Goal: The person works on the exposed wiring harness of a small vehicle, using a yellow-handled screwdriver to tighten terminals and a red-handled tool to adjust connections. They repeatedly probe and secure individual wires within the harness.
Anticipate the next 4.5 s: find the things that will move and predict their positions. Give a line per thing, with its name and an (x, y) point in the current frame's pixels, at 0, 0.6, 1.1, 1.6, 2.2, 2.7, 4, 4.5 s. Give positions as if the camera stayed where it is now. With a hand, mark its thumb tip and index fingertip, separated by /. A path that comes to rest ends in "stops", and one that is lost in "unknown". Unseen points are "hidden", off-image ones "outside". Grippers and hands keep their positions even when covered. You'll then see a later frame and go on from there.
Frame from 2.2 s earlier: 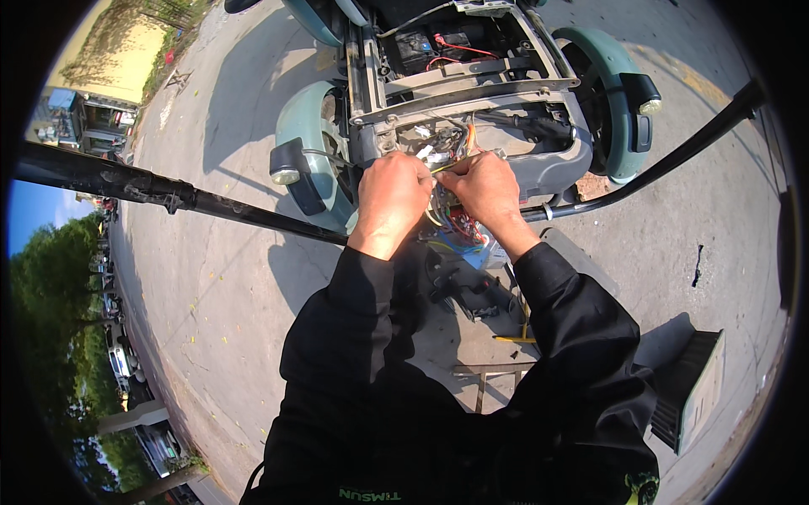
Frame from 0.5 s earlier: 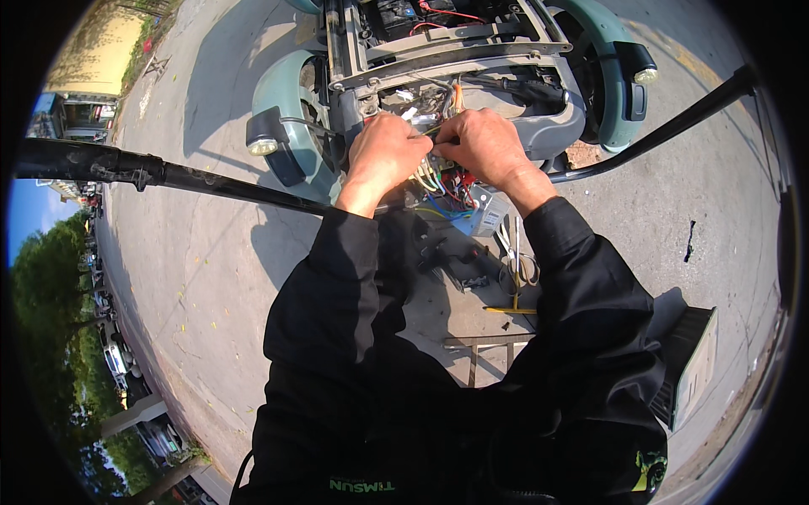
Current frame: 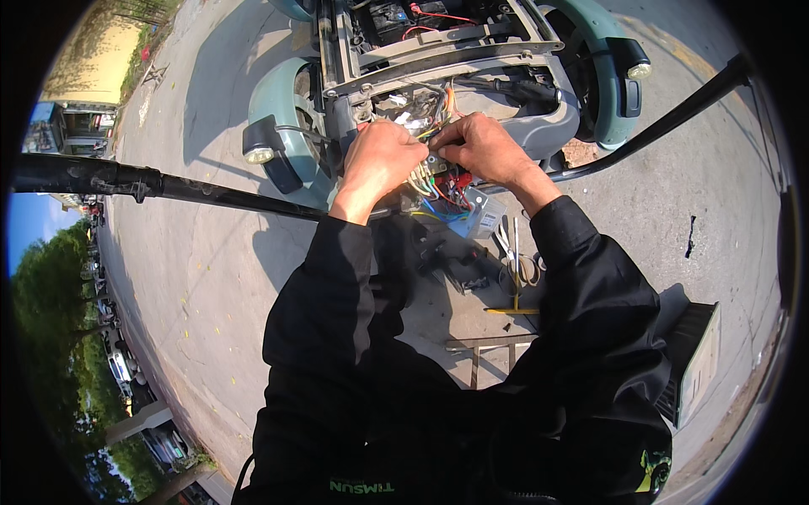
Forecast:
left hand: (417, 150)/(403, 154) (415, 146)/(409, 150) (416, 142)/(410, 149) (425, 151)/(416, 152) (422, 164)/(420, 157) (419, 162)/(419, 141) (429, 153)/(423, 134) (429, 151)/(429, 136)
right hand: (441, 154)/(432, 147) (431, 150)/(435, 144) (436, 153)/(438, 146) (445, 153)/(440, 150) (436, 150)/(439, 143) (435, 152)/(442, 145) (449, 207)/(457, 202) (452, 190)/(453, 188)

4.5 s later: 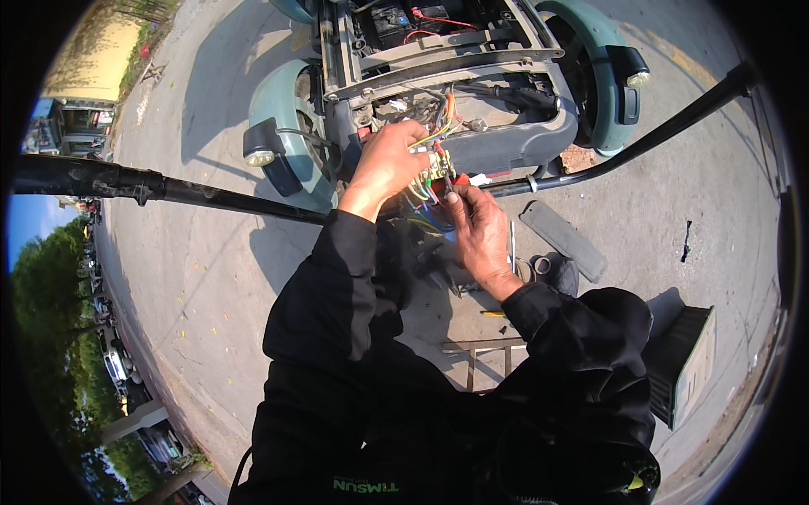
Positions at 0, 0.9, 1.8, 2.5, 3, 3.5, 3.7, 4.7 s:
yellow terminal block with wire harness: (434, 165) (435, 164) (437, 166) (436, 168) (437, 164) (439, 165) (437, 164) (423, 196)
left hand: (429, 155)/(428, 140) (425, 157)/(425, 152) (426, 162)/(426, 154) (422, 162)/(424, 155) (425, 162)/(425, 157) (428, 168)/(429, 159) (434, 175)/(429, 162) (430, 213)/(425, 194)
right hand: (451, 195)/(451, 193) (448, 182)/(448, 193) (439, 183)/(445, 192) (440, 200)/(444, 189) (445, 205)/(442, 185) (452, 204)/(439, 179) (450, 231)/(442, 194) (579, 105)/(573, 96)

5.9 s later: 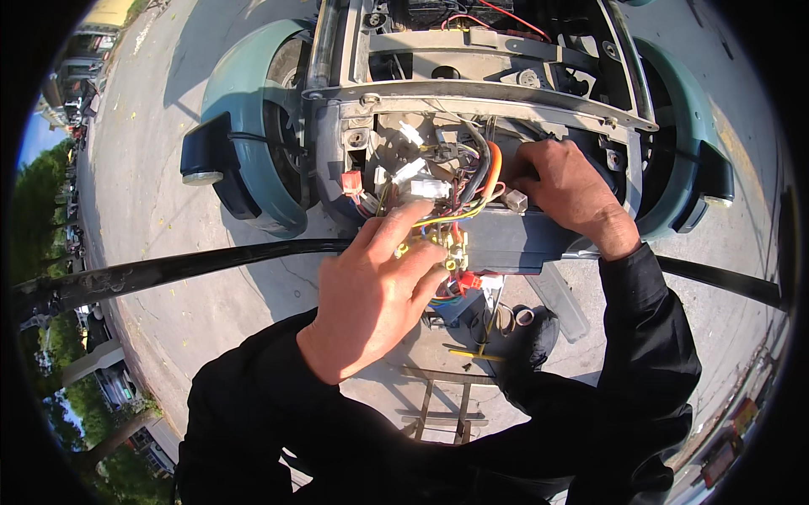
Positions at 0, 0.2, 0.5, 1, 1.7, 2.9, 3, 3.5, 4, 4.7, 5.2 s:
yellow T-handle socket wrench: (480, 347) (480, 347) (480, 347) (480, 347) (480, 347) (480, 347) (480, 347) (480, 347) (480, 347) (480, 346) (514, 341)
yellow terminal block with wire harness: (436, 246) (444, 241) (450, 234) (456, 236) (449, 234) (444, 228) (443, 229) (445, 231) (442, 228) (440, 240) (445, 229)
left hand: (435, 275)/(434, 258) (441, 264)/(437, 246) (449, 251)/(444, 222) (452, 242)/(445, 222) (448, 244)/(435, 212) (445, 248)/(435, 204) (444, 249)/(435, 203) (441, 253)/(436, 209) (442, 253)/(436, 207) (442, 266)/(430, 213) (441, 264)/(441, 176)
right hand: (522, 178)/(518, 168) (572, 184)/(570, 173) (518, 240)/(521, 228) (472, 232)/(472, 216) (462, 233)/(468, 225) (456, 237)/(463, 219) (455, 236)/(463, 216) (460, 238)/(464, 223) (460, 234)/(468, 225) (482, 335)/(490, 338) (507, 333)/(515, 338)

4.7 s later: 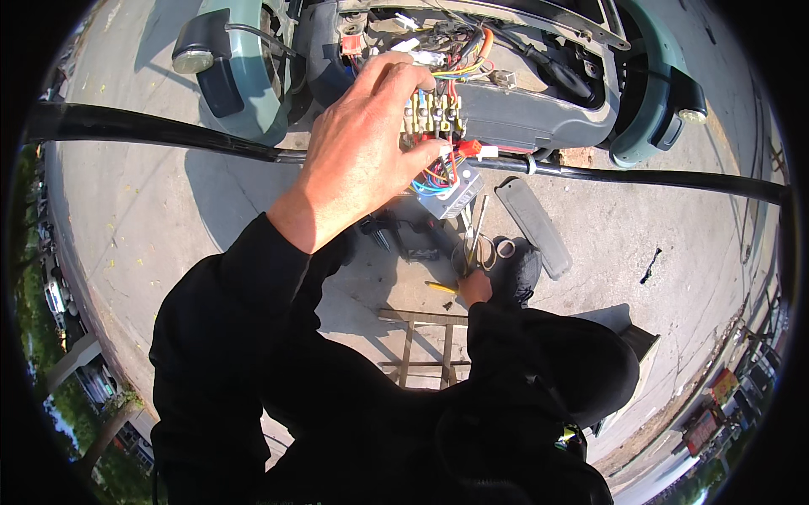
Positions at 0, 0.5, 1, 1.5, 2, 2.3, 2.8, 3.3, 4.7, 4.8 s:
yellow T-handle socket wrench: (460, 285) (500, 259) (660, 311) (720, 69) (722, 110) (701, 111) (689, 120) (685, 119) (671, 110) (673, 110)
yellow terminal block with wire harness: (432, 116) (437, 110) (431, 109) (439, 134) (439, 112) (427, 109) stops
left hand: (433, 146)/(423, 86) (432, 149)/(433, 58) (422, 121)/(461, 69) (478, 92)/(495, 74) (404, 109)/(449, 89) (393, 88)/(437, 81) (419, 79)/(411, 64) (432, 89)/(422, 74) stops
right hand: (461, 277)/(469, 280) (488, 268)/(497, 275) (705, 407)/(655, 325) (715, 57)/(648, 2) (732, 100)/(689, 76) (706, 107)/(661, 80) (701, 120)/(667, 96) (708, 128)/(666, 90) (681, 112)/(650, 86) (686, 116)/(648, 83)

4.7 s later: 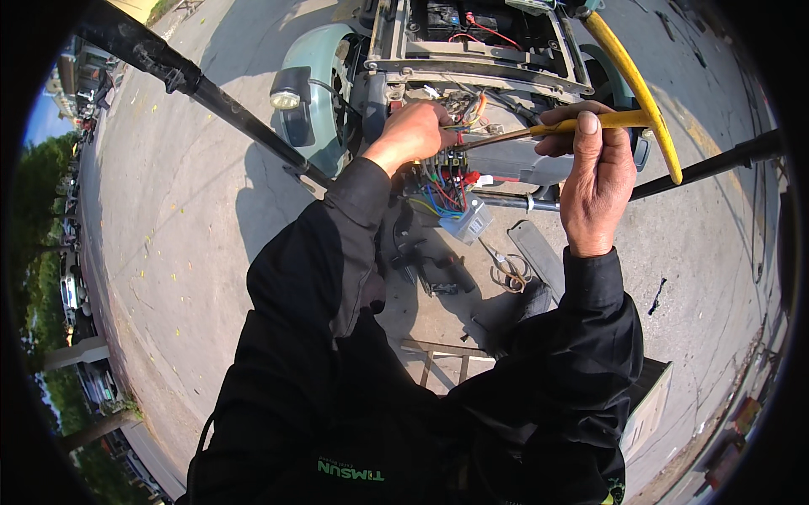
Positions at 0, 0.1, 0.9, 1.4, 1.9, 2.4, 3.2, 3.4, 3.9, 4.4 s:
yellow T-handle socket wrench: (592, 121) (592, 121) (564, 123) (573, 113) (562, 107) (578, 108) (574, 120) (568, 131) (524, 155) (555, 149)
left hand: (451, 139)/(442, 130) (451, 139)/(442, 130) (452, 137)/(442, 127) (459, 142)/(444, 133) (453, 140)/(441, 131) (451, 139)/(444, 128) (450, 174)/(431, 127) (439, 171)/(431, 125) (436, 176)/(437, 124) (453, 168)/(443, 125)
right hand: (580, 116)/(567, 109) (582, 116)/(564, 107) (558, 131)/(549, 115) (541, 125)/(541, 93) (535, 120)/(532, 89) (589, 102)/(615, 64) (595, 85)/(632, 45) (565, 101)/(629, 50) (538, 175)/(482, 126) (538, 160)/(572, 139)

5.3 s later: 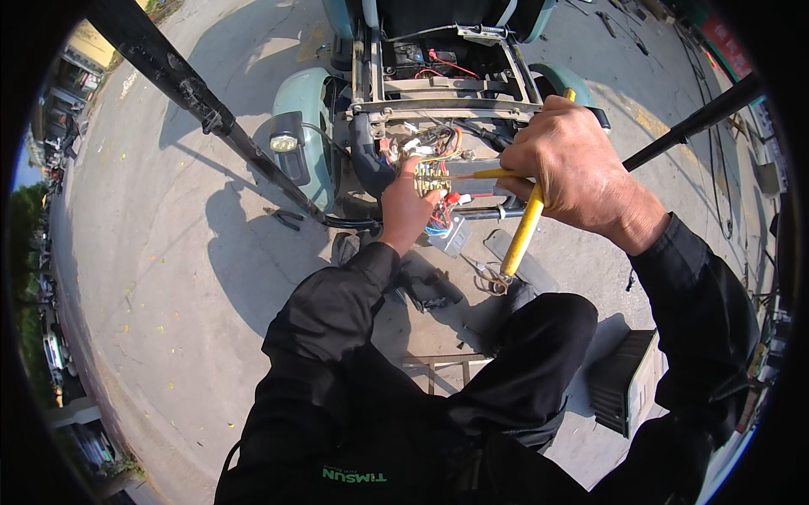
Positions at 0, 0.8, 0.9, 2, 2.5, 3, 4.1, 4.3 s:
yellow T-handle socket wrench: (518, 174) (524, 169) (545, 149) (533, 148) (510, 154) (487, 151) (481, 126) (509, 133)
left hand: (438, 191)/(417, 159) (441, 192)/(417, 158) (432, 195)/(414, 155) (415, 176)/(439, 165) (405, 167)/(404, 162) (410, 168)/(411, 162) (437, 161)/(435, 149) (441, 166)/(442, 153)
right hand: (507, 189)/(521, 172) (522, 163)/(524, 148) (550, 153)/(556, 133) (538, 141)/(551, 131) (507, 140)/(532, 135) (477, 105)/(508, 112) (460, 103)/(465, 58) (497, 96)/(516, 75)

